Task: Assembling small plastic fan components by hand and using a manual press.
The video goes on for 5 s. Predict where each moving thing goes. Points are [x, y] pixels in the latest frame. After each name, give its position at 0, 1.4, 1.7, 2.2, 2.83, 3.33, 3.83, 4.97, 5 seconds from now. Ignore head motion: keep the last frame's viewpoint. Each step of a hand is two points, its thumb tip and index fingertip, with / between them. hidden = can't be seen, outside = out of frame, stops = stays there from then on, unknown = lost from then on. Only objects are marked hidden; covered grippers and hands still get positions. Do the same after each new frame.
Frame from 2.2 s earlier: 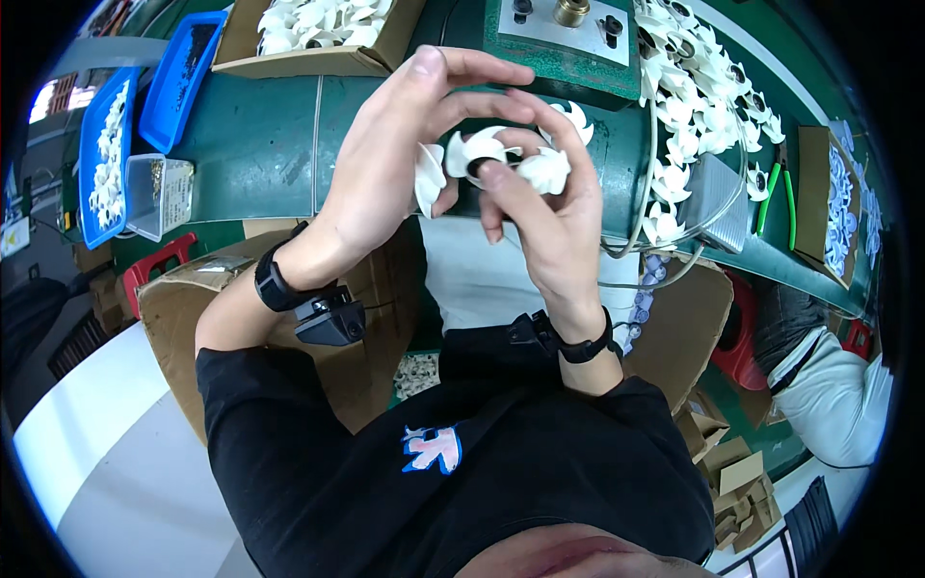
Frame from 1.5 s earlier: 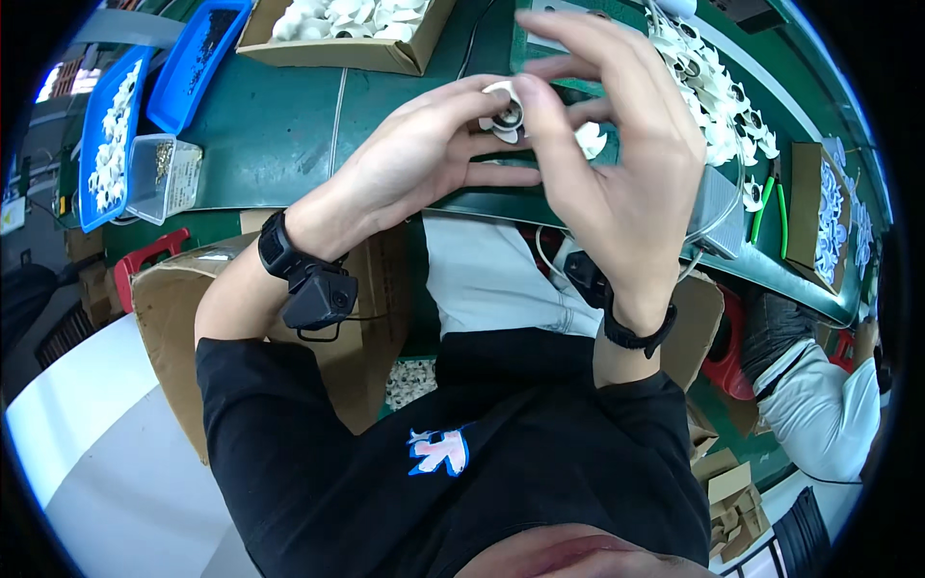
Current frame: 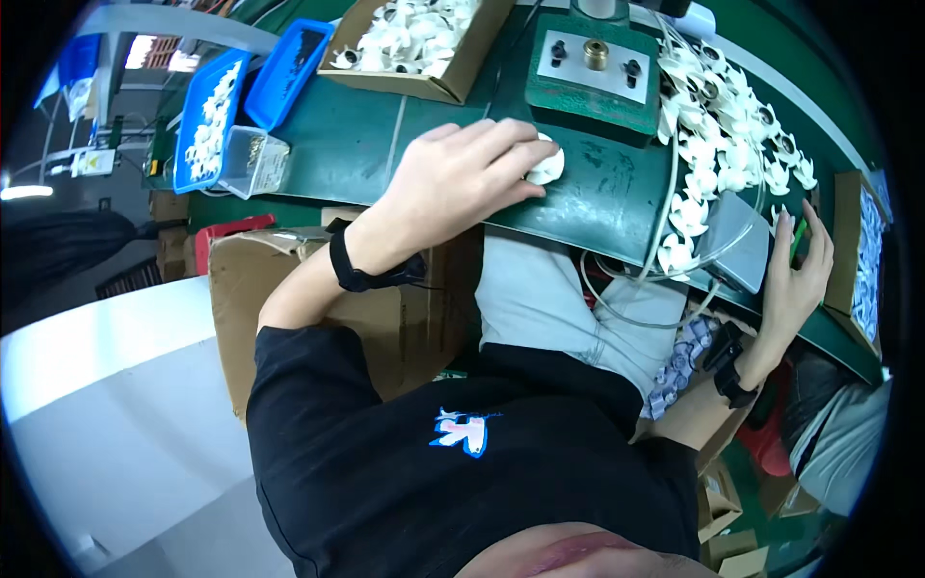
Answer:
white plastic fan impeller: [781, 221] [790, 237] [794, 243] [796, 242] [793, 243] [796, 239] [803, 246] [548, 160] [552, 157]
bunch of white fan impellers: hidden hidden hidden [711, 110] [700, 95] [705, 97] [607, 158] [479, 125] [481, 125]
left hand: [524, 181]/[538, 140] [669, 211]/[745, 167] [699, 174]/[742, 121] [684, 131]/[720, 105] [686, 116]/[717, 93] [691, 118]/[709, 108] [599, 160]/[635, 161] [472, 92]/[504, 81] [470, 89]/[511, 85]
right hand: [788, 216]/[801, 205] [763, 223]/[785, 219] [759, 221]/[780, 216] [760, 220]/[782, 214] [759, 220]/[782, 213] [762, 219]/[785, 211] [779, 226]/[803, 218] [553, 188]/[569, 127] [554, 182]/[571, 123]

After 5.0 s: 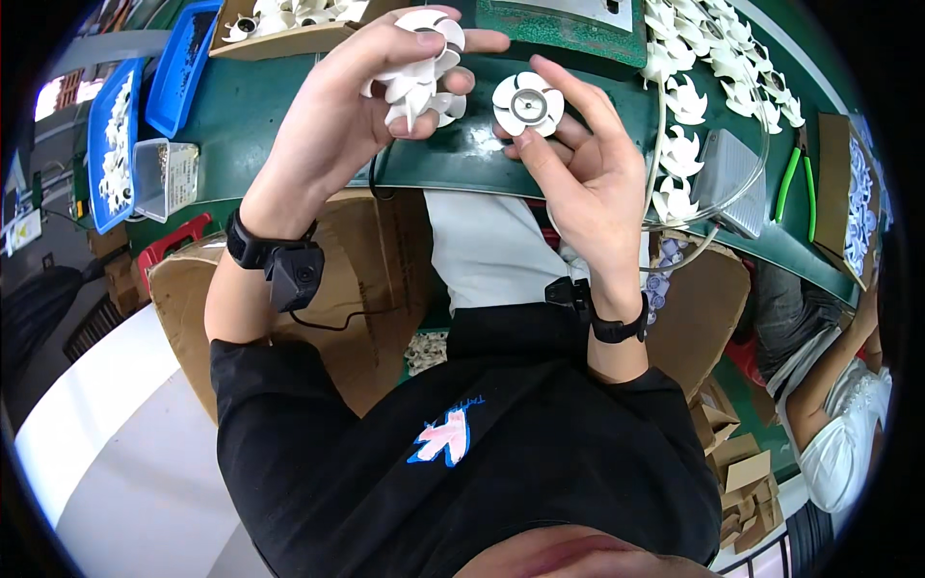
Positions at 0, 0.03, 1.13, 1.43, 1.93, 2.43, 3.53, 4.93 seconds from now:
white plastic fan impeller: [528, 105] [533, 101] [513, 84] hidden hidden hidden hidden hidden
bunch of white fan impellers: [422, 69] [425, 69] [452, 78] [264, 12] [292, 26] [435, 60] [272, 7] hidden
white plastic fan impeller: hidden hidden hidden [438, 101] [481, 94] [537, 67] hidden hidden
left hand: [409, 28]/[447, 12] [407, 25]/[458, 15] [506, 89]/[511, 39] outside outside [422, 8]/[473, 44] [301, 4]/outside [630, 108]/[690, 85]
right hand: [524, 135]/[536, 60] [525, 129]/[538, 56] [511, 128]/[530, 45] [468, 144]/[486, 49] [469, 108]/[473, 68] [590, 64]/[523, 46] [500, 103]/[485, 87] [644, 159]/[674, 121]

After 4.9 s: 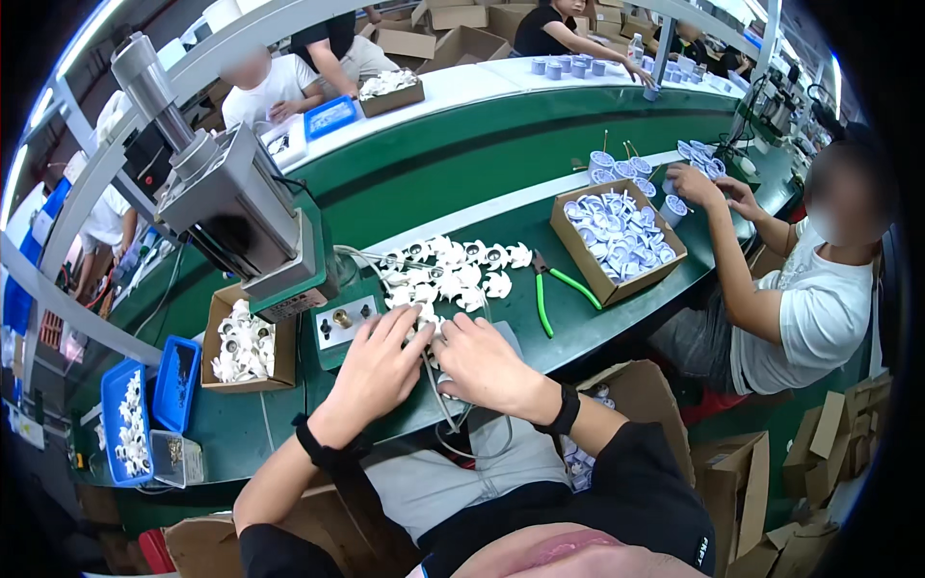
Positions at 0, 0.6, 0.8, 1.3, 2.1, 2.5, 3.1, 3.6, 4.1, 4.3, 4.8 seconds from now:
bunch of white fan impellers: hidden hidden hidden [418, 317] [417, 316] [423, 293] [426, 308] [357, 370] [249, 353] [209, 361] [307, 382]
left hand: [415, 364]/[431, 327] [437, 370]/[443, 316] [438, 375]/[450, 316] [459, 379]/[465, 325] [430, 319]/[433, 301] [440, 320]/[434, 295] [429, 332]/[434, 317] [355, 364]/[355, 358] [237, 354]/[235, 336] [209, 343]/[206, 327] [321, 377]/[312, 363]
right hand: [447, 383]/[446, 350] [446, 377]/[445, 350] [449, 378]/[446, 355] [516, 307]/[511, 297] [501, 324]/[499, 311] [501, 324]/[499, 311] [503, 322]/[502, 311] [501, 330]/[496, 313] [355, 423]/[336, 386] [348, 431]/[330, 411] [344, 415]/[338, 383]

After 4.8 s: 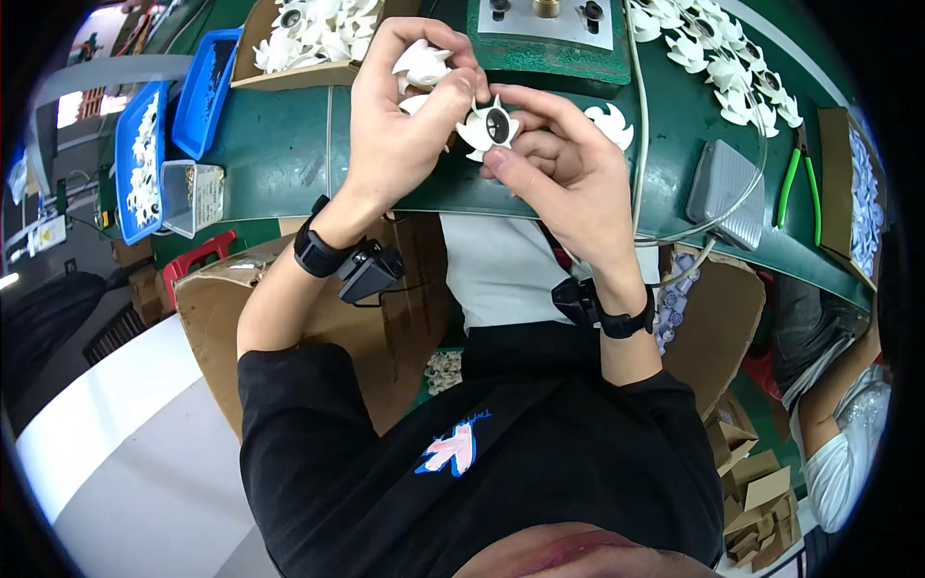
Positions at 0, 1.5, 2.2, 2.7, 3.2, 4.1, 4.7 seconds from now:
bunch of white fan impellers: [431, 78] [511, 127] [290, 58] [470, 143] [477, 119] [476, 103] [429, 104]
white plastic fan impeller: hidden hidden hidden [538, 148] [555, 138] [531, 128] [471, 87]
left hand: [470, 77]/[457, 48] [508, 161]/[554, 71] [341, 14]/outside [453, 116]/[493, 53] [480, 129]/[506, 77] [458, 86]/[475, 105] [474, 110]/[471, 57]
right hand: [486, 155]/[491, 96] [498, 147]/[519, 95] [508, 148]/[517, 98] [486, 158]/[508, 94] [519, 144]/[524, 75] [523, 148]/[523, 86] [525, 169]/[516, 103]

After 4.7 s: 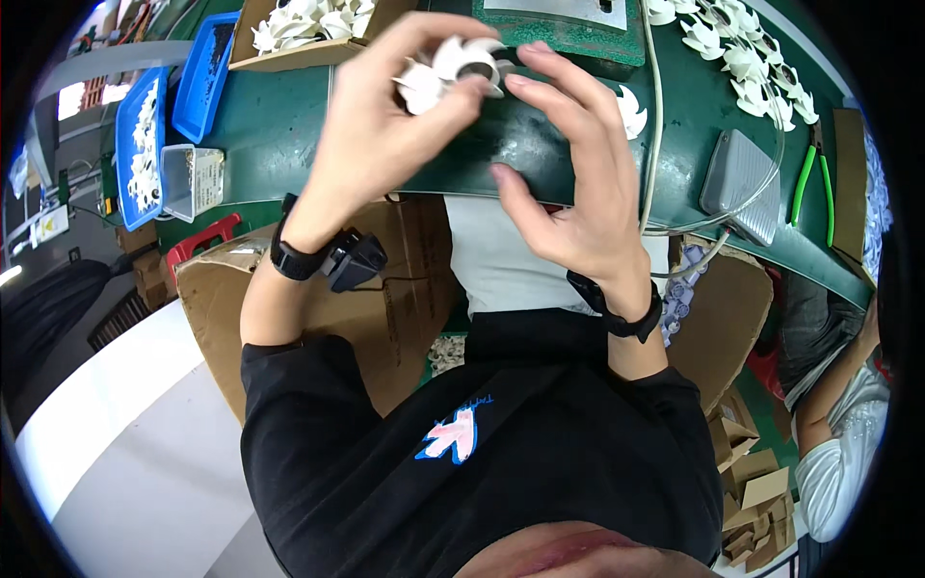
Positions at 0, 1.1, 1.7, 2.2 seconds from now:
white plastic fan impeller: [629, 113] [554, 168] hidden hidden
left hand: [474, 89]/[471, 34] [531, 194]/[569, 125] [162, 56]/[137, 68] [141, 105]/[130, 102]
right hand: [529, 151]/[519, 80] [640, 181]/[645, 101] [789, 132]/[794, 60] [739, 98]/[739, 31]

